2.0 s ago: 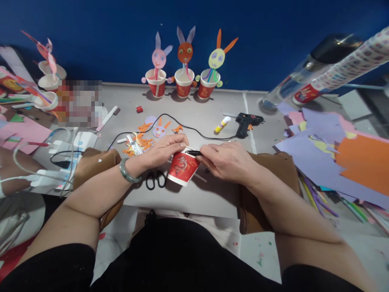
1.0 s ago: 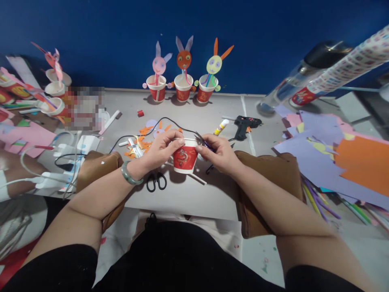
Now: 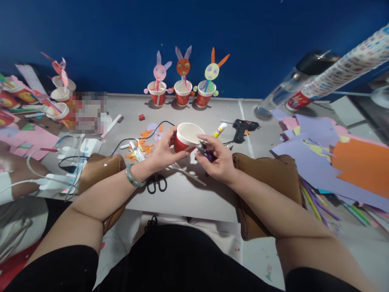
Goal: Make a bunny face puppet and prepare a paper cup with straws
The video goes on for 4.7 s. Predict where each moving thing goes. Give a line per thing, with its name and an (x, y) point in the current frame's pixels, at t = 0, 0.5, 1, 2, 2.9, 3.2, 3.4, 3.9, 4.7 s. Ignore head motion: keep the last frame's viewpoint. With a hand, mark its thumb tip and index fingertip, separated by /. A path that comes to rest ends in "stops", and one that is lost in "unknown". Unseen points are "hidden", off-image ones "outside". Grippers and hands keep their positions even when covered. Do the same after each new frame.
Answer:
red and white paper cup: (188, 138) (189, 150) (189, 158) (187, 160) (189, 140) (189, 136) (192, 138) (197, 139) (194, 134)
small dark thread snips: (207, 151) (209, 146) (205, 147) (204, 145) (206, 151) (205, 151) (202, 151) (194, 159) (197, 159)
left hand: (190, 155)/(185, 131) (189, 159)/(194, 136) (190, 155)/(187, 155) (190, 152)/(185, 153) (183, 142)/(179, 140) (181, 139)/(176, 138) (181, 140)/(178, 141) (187, 140)/(182, 142) (188, 144)/(181, 147)
right hand: (196, 155)/(196, 138) (199, 150)/(201, 148) (194, 151)/(200, 151) (194, 149)/(196, 147) (195, 154)/(198, 151) (194, 153)/(197, 152) (192, 153)/(192, 149) (189, 152)/(189, 165) (193, 146)/(191, 160)

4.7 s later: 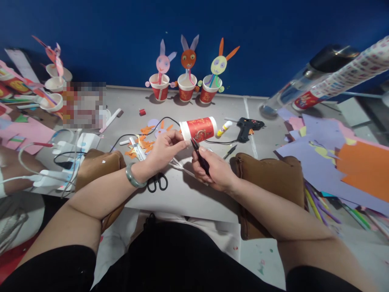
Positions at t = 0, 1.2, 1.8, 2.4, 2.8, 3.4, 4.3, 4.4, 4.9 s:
red and white paper cup: (198, 130) (199, 131) (200, 134) (192, 144) (191, 146) (192, 146) (193, 141) (193, 141) (194, 145)
small dark thread snips: (201, 157) (201, 156) (201, 157) (201, 145) stops
left hand: (192, 140)/(184, 143) (192, 143)/(185, 145) (192, 141)/(186, 143) (186, 135)/(184, 140) (190, 137)/(183, 142) (188, 139)/(184, 145) (190, 141)/(186, 146) stops
right hand: (197, 143)/(194, 157) (197, 143)/(194, 156) (196, 142)/(194, 156) (198, 148)/(204, 146) (197, 149)/(204, 147) (198, 150)/(204, 150) stops

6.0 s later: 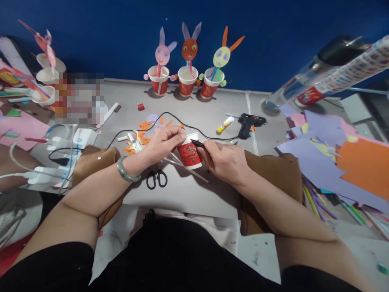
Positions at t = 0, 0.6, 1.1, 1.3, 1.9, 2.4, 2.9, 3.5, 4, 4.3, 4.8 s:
red and white paper cup: (190, 152) (184, 157) (182, 160) (182, 159) (178, 163) (184, 157) (195, 142) (196, 140) (196, 142) (191, 150) (188, 151)
small dark thread snips: (199, 144) (196, 146) (196, 149) (196, 147) (197, 153) (199, 149) (204, 143) (204, 142) (203, 142) (202, 145) (204, 146)
left hand: (187, 135)/(180, 144) (189, 138)/(180, 142) (188, 140)/(179, 144) (187, 140)/(179, 144) (187, 144)/(178, 148) (186, 139)/(179, 145) (190, 138)/(185, 140) (191, 139)/(185, 141) (190, 138)/(185, 140) (186, 135)/(184, 138) (187, 135)/(182, 138)
right hand: (198, 148)/(205, 149) (197, 152)/(205, 152) (196, 153)/(204, 154) (196, 153)/(203, 153) (196, 156)/(202, 154) (197, 152)/(203, 151) (201, 146)/(209, 146) (203, 146)/(210, 146) (202, 145)/(208, 147) (200, 148)/(208, 149) (200, 149)/(207, 149)

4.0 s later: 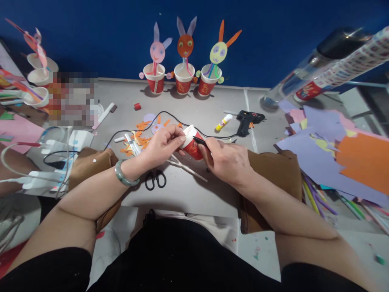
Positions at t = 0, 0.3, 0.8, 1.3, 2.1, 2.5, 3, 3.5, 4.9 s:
red and white paper cup: (194, 143) (189, 151) (186, 152) (191, 136) (193, 138) (194, 135) (188, 141) (184, 155) (182, 164)
small dark thread snips: (201, 142) (200, 145) (202, 147) (200, 143) (198, 144) (199, 143) (199, 143) (201, 145) (195, 151)
left hand: (188, 138)/(183, 141) (184, 135)/(181, 139) (184, 136)/(179, 139) (189, 136)/(183, 138) (190, 140)/(184, 140) (189, 140)/(184, 141) (182, 134)/(179, 136) (183, 137)/(179, 141) (185, 146)/(179, 150)
right hand: (200, 146)/(206, 147) (198, 148)/(206, 149) (198, 150)/(205, 149) (198, 148)/(198, 149) (198, 147)/(198, 154) (198, 146)/(205, 157) (199, 145)/(203, 153) (198, 149)/(203, 147) (196, 155)/(202, 154)

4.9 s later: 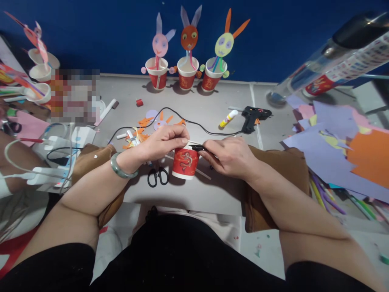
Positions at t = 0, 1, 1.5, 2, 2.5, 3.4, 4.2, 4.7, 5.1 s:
red and white paper cup: (185, 161) (186, 161) (195, 144) (188, 137) (191, 135) (196, 138) (197, 136) (196, 136) (196, 144)
small dark thread snips: (199, 148) (200, 149) (210, 137) (199, 144) (202, 149) (201, 154) (201, 152) (200, 150) (205, 145)
left hand: (189, 142)/(183, 147) (189, 140)/(182, 145) (192, 133)/(187, 139) (188, 136)/(184, 141) (189, 144)/(188, 146) (192, 151)/(192, 152) (192, 148)/(192, 150) (192, 134)/(185, 137) (197, 136)/(189, 139)
right hand: (200, 152)/(206, 151) (201, 151)/(207, 152) (205, 141)/(208, 145) (198, 146)/(203, 144) (202, 152)/(208, 150) (204, 159)/(209, 158) (204, 155)/(210, 157) (202, 155)/(205, 153) (206, 148)/(209, 147)

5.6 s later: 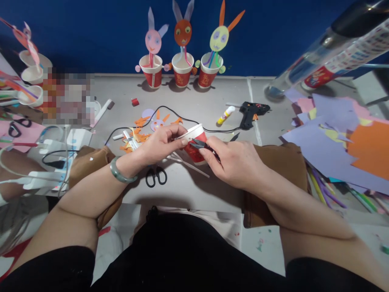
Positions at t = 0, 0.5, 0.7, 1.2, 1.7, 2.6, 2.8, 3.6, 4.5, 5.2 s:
red and white paper cup: (196, 144) (197, 141) (197, 140) (197, 141) (196, 141) (201, 131) (201, 131) (200, 129) (194, 147) (193, 139)
small dark thread snips: (202, 145) (201, 145) (202, 144) (200, 144) (200, 144) (199, 142) (199, 142) (198, 140) (214, 130) (224, 141)
left hand: (194, 142)/(187, 141) (195, 141)/(188, 141) (195, 141)/(188, 141) (195, 139)/(189, 142) (194, 138)/(188, 141) (194, 139)/(189, 138) (193, 139)/(190, 138) (193, 136)/(189, 136) (193, 136)/(180, 146) (192, 142)/(184, 114)
right hand: (202, 149)/(204, 144) (203, 149)/(205, 146) (203, 148)/(205, 146) (202, 148)/(205, 145) (201, 147)/(204, 144) (199, 146)/(205, 147) (199, 146)/(204, 146) (199, 146)/(199, 146) (202, 135)/(211, 139) (207, 140)/(215, 143)

